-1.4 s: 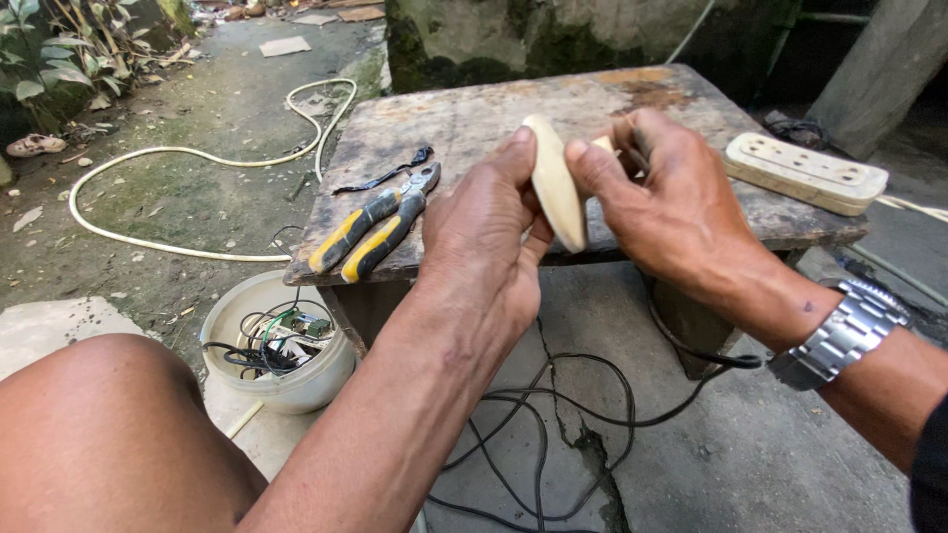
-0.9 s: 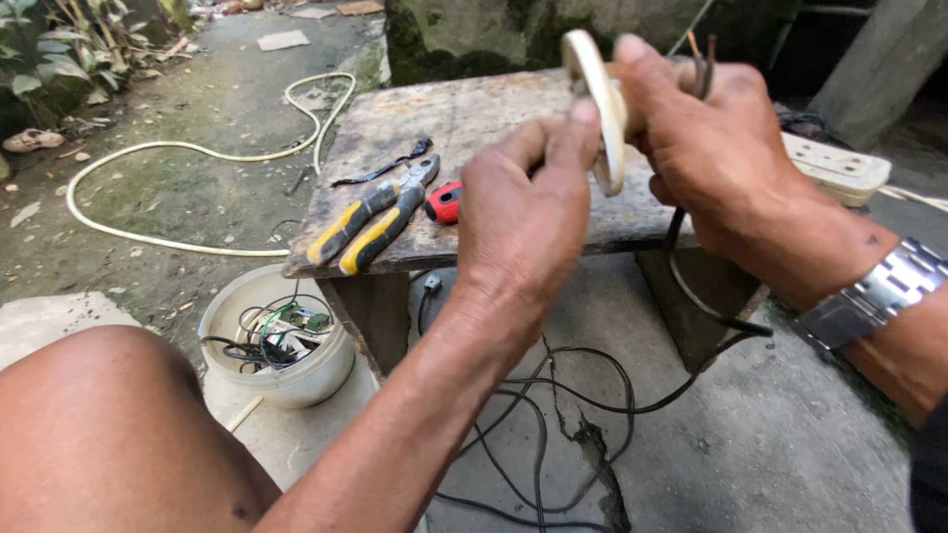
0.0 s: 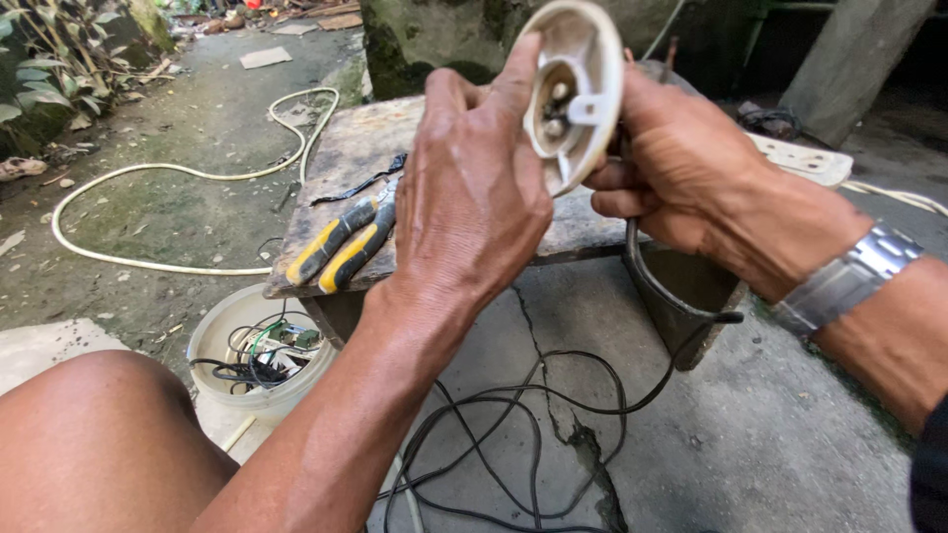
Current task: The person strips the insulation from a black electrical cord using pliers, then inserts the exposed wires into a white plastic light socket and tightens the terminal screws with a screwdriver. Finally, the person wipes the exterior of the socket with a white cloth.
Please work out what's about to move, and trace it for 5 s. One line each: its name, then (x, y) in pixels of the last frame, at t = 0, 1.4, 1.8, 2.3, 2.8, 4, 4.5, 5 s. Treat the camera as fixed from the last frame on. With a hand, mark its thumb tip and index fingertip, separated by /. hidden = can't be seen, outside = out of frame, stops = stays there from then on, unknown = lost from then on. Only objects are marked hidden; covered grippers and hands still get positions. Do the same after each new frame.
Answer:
round white plastic light socket: (572, 98) (602, 92) (580, 121) (580, 118) (613, 86) (596, 79) (619, 100) (607, 114)
black electrical cord: (696, 311) (693, 311) (684, 329) (690, 319) (680, 318) (666, 336) (669, 323) (672, 321)
left hand: (517, 133)/(523, 22) (565, 180)/(540, 153) (578, 206)/(575, 231) (606, 162)/(614, 190) (580, 93)/(561, 150) (636, 71)/(572, 62) (633, 68)/(601, 41) (588, 98)/(571, 46)
right hand: (585, 57)/(577, 125) (589, 77)/(571, 95) (586, 120)/(569, 137) (615, 86)/(586, 137) (598, 72)/(566, 96) (576, 108)/(546, 115) (563, 82)/(529, 85) (572, 89)/(548, 115)

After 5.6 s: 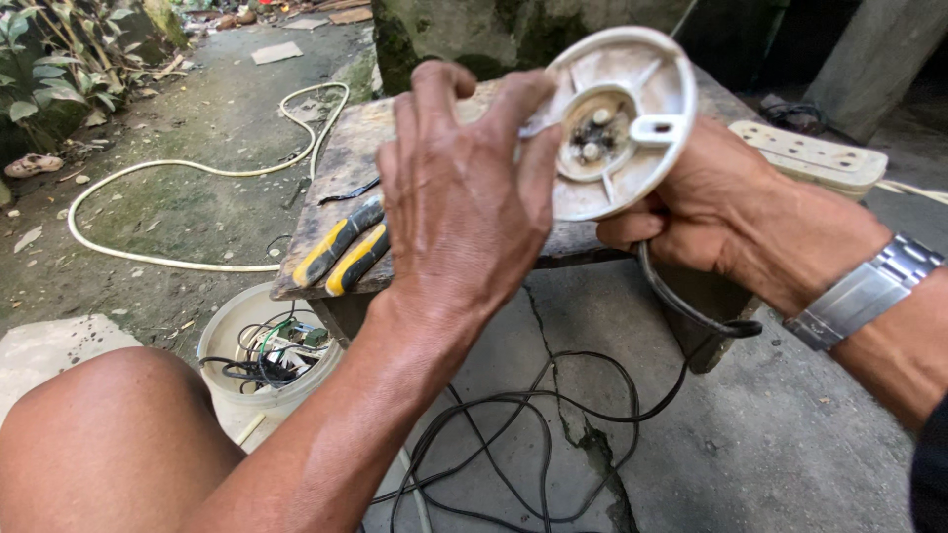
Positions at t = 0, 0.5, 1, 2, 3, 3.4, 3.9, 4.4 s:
round white plastic light socket: (610, 124) (623, 118) (641, 109) (638, 115) (619, 122) (628, 131) (592, 168) (569, 175)
black electrical cord: (702, 320) (717, 304) (727, 303) (721, 304) (707, 322) (703, 337) (678, 413) (688, 390)
left hand: (548, 134)/(532, 104) (545, 139)/(519, 152) (548, 132)/(515, 151) (567, 134)/(540, 111) (583, 143)/(542, 91) (646, 210)/(610, 194) (580, 218)/(565, 186) (563, 187)/(476, 126)
right hand: (593, 109)/(576, 128) (605, 84)/(585, 120) (625, 64)/(600, 107) (635, 75)/(598, 112) (599, 95)/(581, 114) (615, 127)/(592, 131) (591, 168)/(557, 179) (625, 121)/(577, 192)

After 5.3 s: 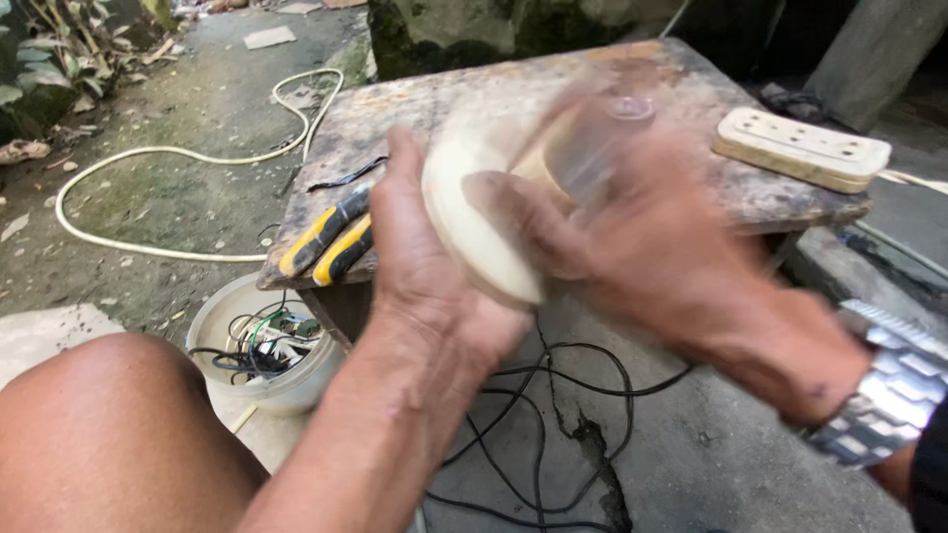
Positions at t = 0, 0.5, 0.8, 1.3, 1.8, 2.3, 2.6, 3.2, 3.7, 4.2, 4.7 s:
round white plastic light socket: (504, 200) (540, 204) (527, 216) (542, 210) (544, 212) (542, 210) (539, 214) (553, 232) (571, 212) (574, 181) (579, 184)
black electrical cord: (674, 379) (712, 362) (718, 357) (737, 373) (741, 362) (730, 367) (728, 369) (735, 365) (735, 383) (742, 383) (755, 323)
left hand: (380, 137)/(505, 126) (427, 138)/(563, 125) (424, 172)/(508, 160) (440, 156)/(509, 155) (462, 162)/(520, 162) (465, 161)/(515, 153) (465, 162)/(515, 157) (498, 191)/(527, 194) (518, 191)/(541, 198) (563, 177)/(539, 189) (486, 126)/(506, 227)
right hand: (518, 84)/(570, 72) (536, 210)/(566, 157) (549, 252)/(549, 152) (570, 211)/(569, 191) (587, 193)/(558, 202) (593, 198)/(558, 178) (585, 201)/(554, 196) (593, 185)/(589, 216) (608, 180)/(597, 203) (603, 177)/(577, 197) (596, 148)/(588, 199)

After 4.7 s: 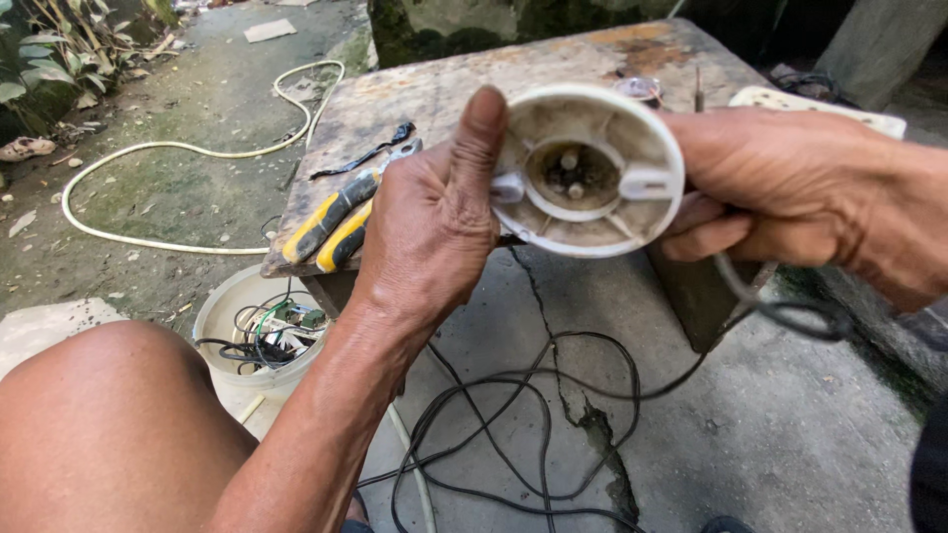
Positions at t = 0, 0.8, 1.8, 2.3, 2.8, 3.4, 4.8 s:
round white plastic light socket: (581, 170) (570, 188) (675, 289) (832, 256) outside outside outside
black electrical cord: (763, 308) (725, 373) (764, 403) (886, 419) outside outside outside
left hand: (483, 111)/(507, 216) (538, 123)/(521, 198) (644, 202)/(672, 202) (810, 160)/(847, 175) outside outside outside
right hand: (597, 133)/(590, 185) (576, 155)/(577, 183) (674, 87)/(589, 177) outside/(839, 155) outside outside outside

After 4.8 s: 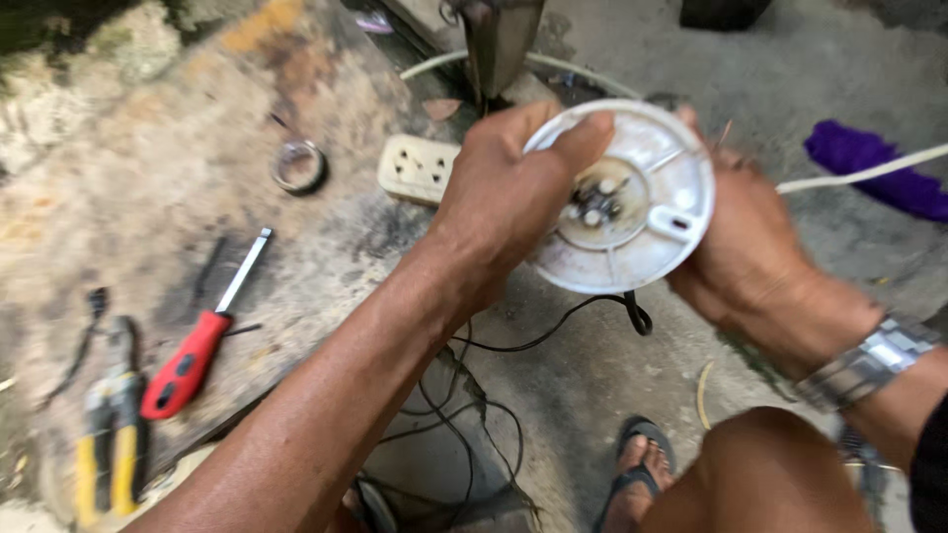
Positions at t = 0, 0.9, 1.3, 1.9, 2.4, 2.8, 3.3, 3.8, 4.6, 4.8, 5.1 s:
round white plastic light socket: (615, 197) outside outside outside outside hidden hidden outside hidden hidden hidden
black electrical cord: (634, 311) outside outside outside outside outside outside outside outside outside outside
left hand: (595, 126)/(601, 157) outside outside outside outside unknown
right hand: (680, 116)/(622, 163) outside outside outside outside outside outside outside outside outside outside

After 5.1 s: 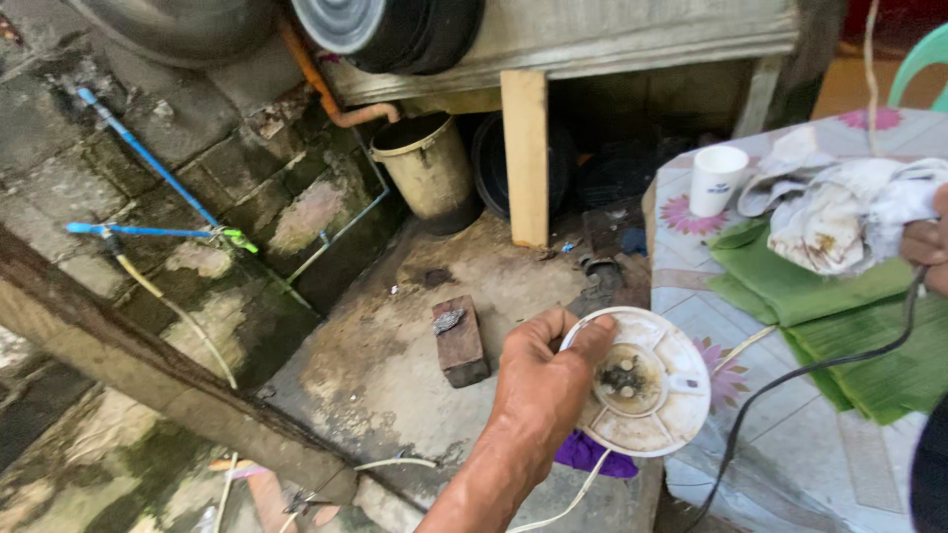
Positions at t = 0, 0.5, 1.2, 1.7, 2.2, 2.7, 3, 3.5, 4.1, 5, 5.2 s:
round white plastic light socket: (633, 382) (649, 383) (610, 362) (417, 422) outside outside outside outside outside outside outside
black electrical cord: (837, 360) (902, 302) (899, 228) (590, 398) (383, 489) outside outside outside outside outside outside
stained white cloth: (844, 204) (936, 102) (927, 49) (482, 307) (290, 509) outside outside outside outside outside outside
left hand: (609, 322)/(606, 352) (621, 322)/(615, 355) (570, 302)/(576, 336) (376, 385)/(388, 406) outside/(199, 527) outside outside outside outside outside outside
right hand: (872, 216)/(890, 240) outside/(936, 114) outside (535, 163)/(521, 183) (251, 396)/(261, 415) outside outside outside outside outside outside

